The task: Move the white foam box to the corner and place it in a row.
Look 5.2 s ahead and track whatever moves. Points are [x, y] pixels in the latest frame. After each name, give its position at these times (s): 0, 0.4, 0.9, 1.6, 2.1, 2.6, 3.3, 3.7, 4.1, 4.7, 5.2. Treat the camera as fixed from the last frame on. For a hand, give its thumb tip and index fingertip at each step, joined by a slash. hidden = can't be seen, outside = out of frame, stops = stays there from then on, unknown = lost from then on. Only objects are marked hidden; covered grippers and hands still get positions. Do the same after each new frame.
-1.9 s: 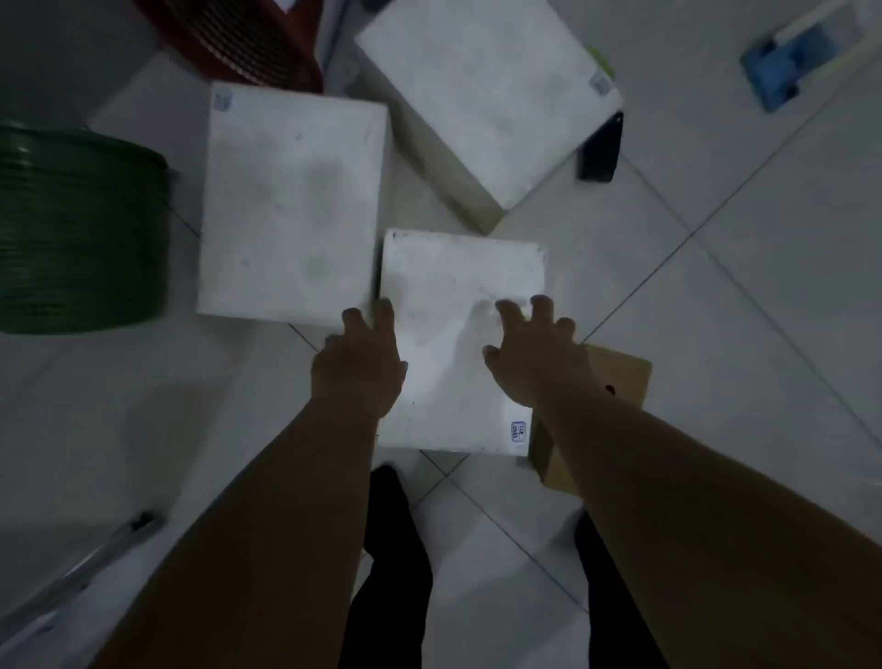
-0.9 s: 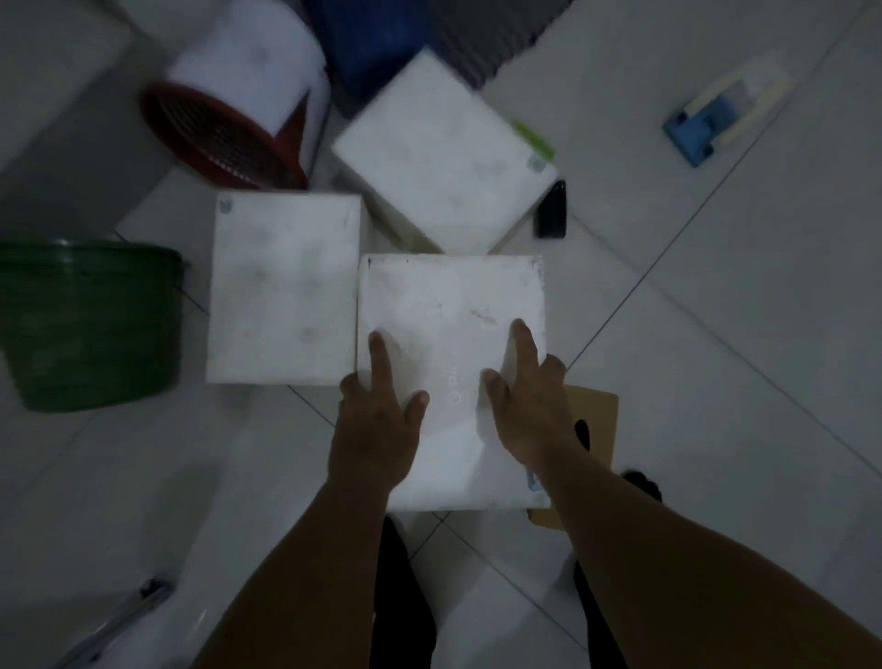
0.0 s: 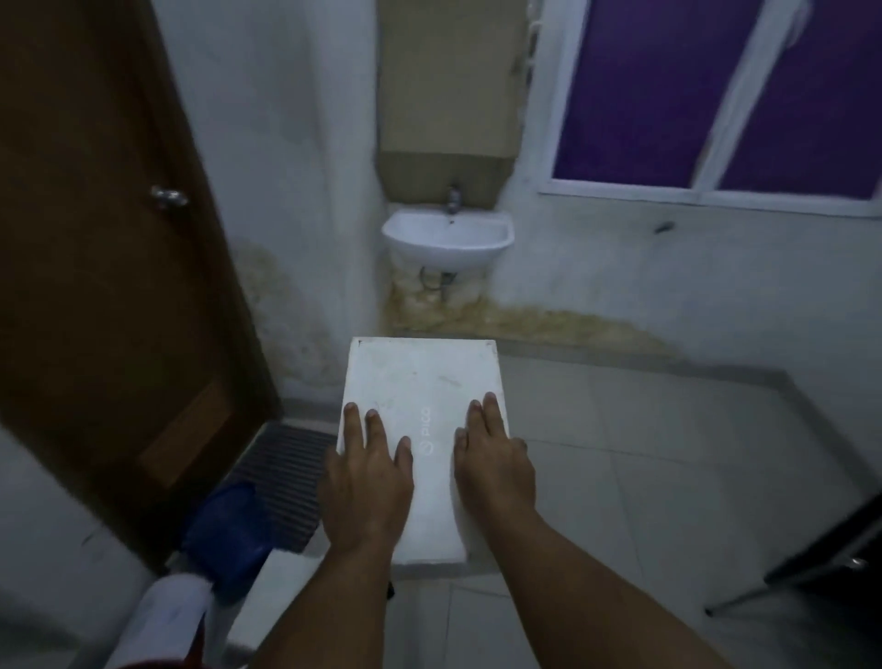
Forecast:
white foam box: [425, 448] [604, 427] [724, 416] [725, 356] [778, 364] [788, 415] [781, 510] [768, 523] [743, 518] [743, 518] hidden
left hand: [409, 438]/[373, 408] [627, 403]/[584, 371] [762, 380]/[717, 358] [748, 315]/[723, 306] [805, 320]/[786, 316] [824, 367]/[814, 365] [793, 463]/[791, 463] [775, 473]/[787, 478] [784, 459]/[790, 468] outside/[871, 329] [829, 348]/[826, 357]
right hand: [463, 428]/[476, 395] [664, 412]/[675, 383] [779, 420]/[798, 385] [772, 334]/[783, 333] [828, 337]/[836, 342] [847, 391]/[857, 398] [815, 490]/[825, 500] [798, 502]/[809, 512] [793, 471]/[800, 479] [881, 330]/[872, 337] [827, 354]/[816, 367]

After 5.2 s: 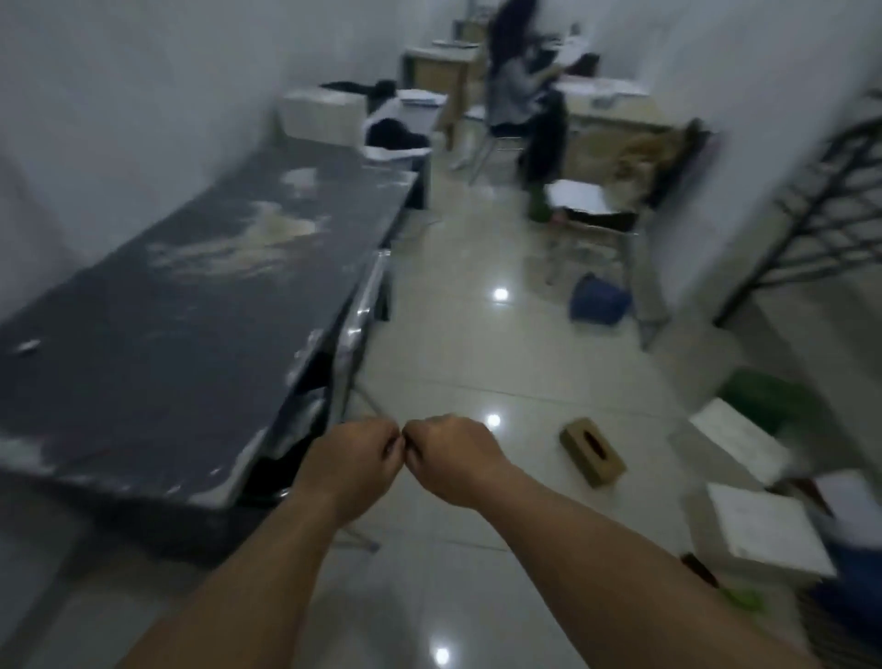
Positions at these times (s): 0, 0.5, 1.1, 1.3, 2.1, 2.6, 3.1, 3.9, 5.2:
white foam box: [737, 444] [737, 444] [737, 444] [737, 444] [737, 444] [737, 444] [732, 440] [731, 439] outside
left hand: [401, 435]/[386, 452] [708, 371]/[691, 377] [655, 307]/[643, 309] [690, 286]/[681, 287] [737, 254]/[737, 252] [797, 338]/[788, 343] [748, 421]/[777, 437] [751, 431]/[776, 443] outside
right hand: [403, 436]/[412, 442] [706, 377]/[704, 387] [689, 325]/[688, 341] [700, 292]/[702, 303] [771, 276]/[764, 283] [816, 364]/[807, 371] [745, 435]/[751, 450] [747, 437]/[753, 454] outside

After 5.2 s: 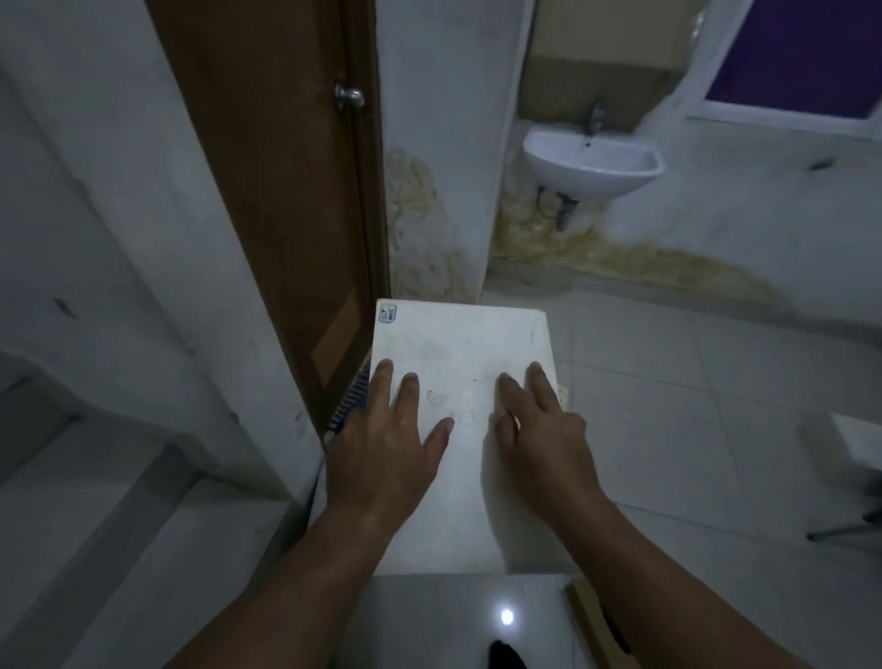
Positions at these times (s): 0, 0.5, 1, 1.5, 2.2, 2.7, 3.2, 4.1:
white foam box: [455, 436] [611, 450] outside outside outside outside outside [849, 378]
left hand: [452, 418]/[410, 372] [632, 440]/[581, 383] outside outside outside outside outside outside
right hand: [502, 407]/[503, 372] [701, 431]/[706, 386] outside outside outside outside outside outside

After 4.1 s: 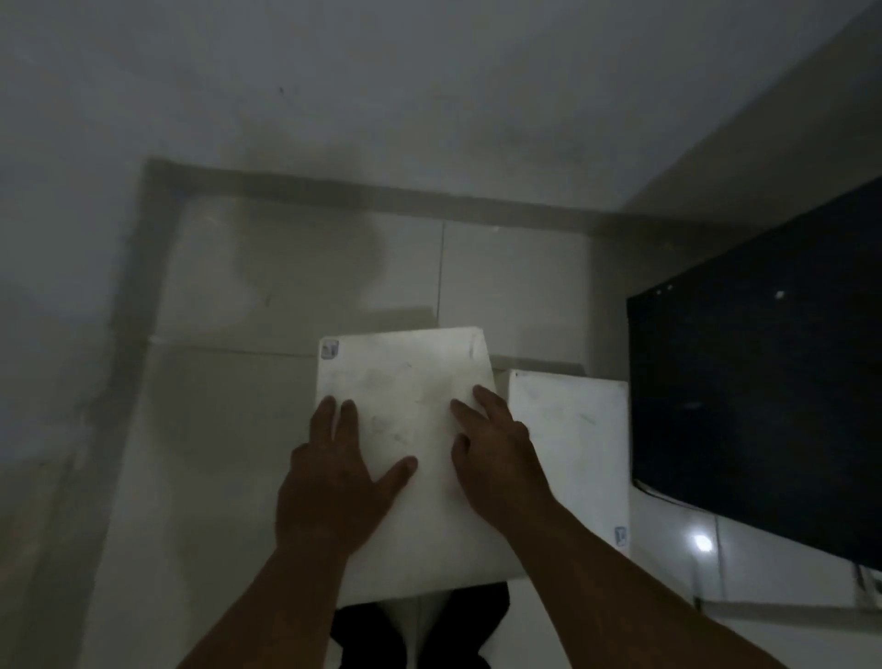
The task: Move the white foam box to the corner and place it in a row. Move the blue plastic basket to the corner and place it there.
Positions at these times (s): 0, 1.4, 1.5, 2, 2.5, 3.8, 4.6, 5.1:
white foam box: [411, 462] [427, 437] [427, 437] [427, 437] [427, 437] hidden hidden hidden
left hand: [414, 454]/[345, 394] [427, 411]/[404, 353] [439, 408]/[403, 306] unknown
right hand: [459, 432]/[451, 396] [434, 434]/[440, 375] [448, 455]/[455, 347] unknown

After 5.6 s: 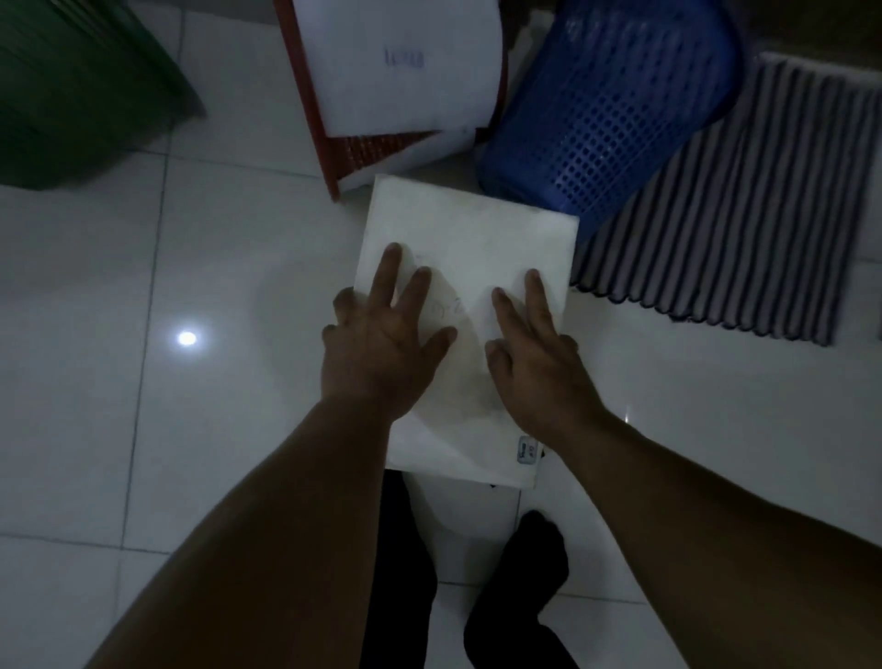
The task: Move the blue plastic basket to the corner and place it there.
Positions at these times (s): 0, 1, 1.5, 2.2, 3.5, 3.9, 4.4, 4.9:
white foam box: [458, 331] hidden hidden hidden hidden hidden outside outside

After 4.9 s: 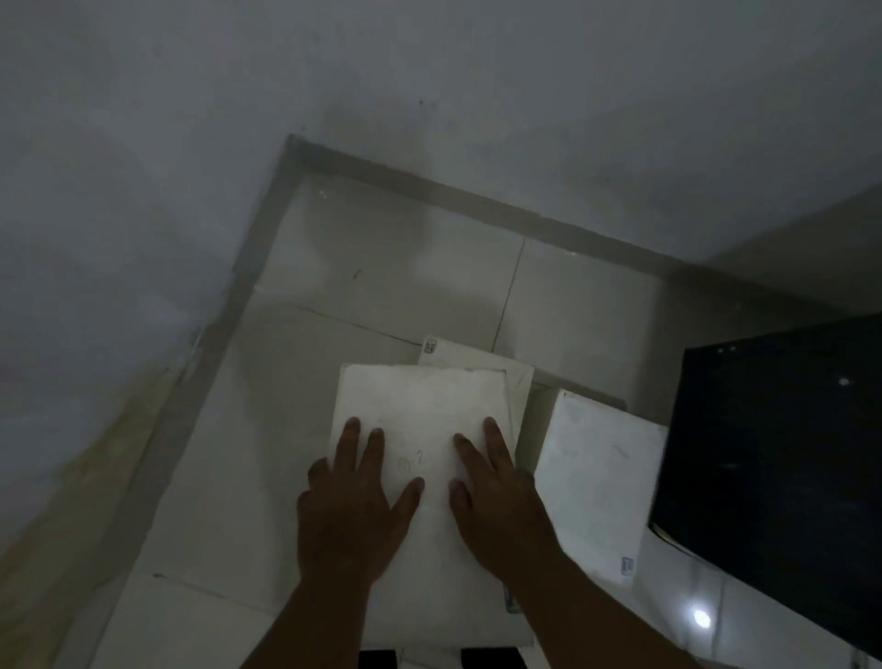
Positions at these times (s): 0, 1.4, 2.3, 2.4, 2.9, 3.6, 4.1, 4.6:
white foam box: [427, 499] [327, 538] outside outside hidden hidden hidden hidden
left hand: [418, 483]/[372, 440] [320, 569]/[286, 536] outside outside unknown
right hand: [453, 478]/[459, 427] [343, 535]/[340, 495] outside unknown

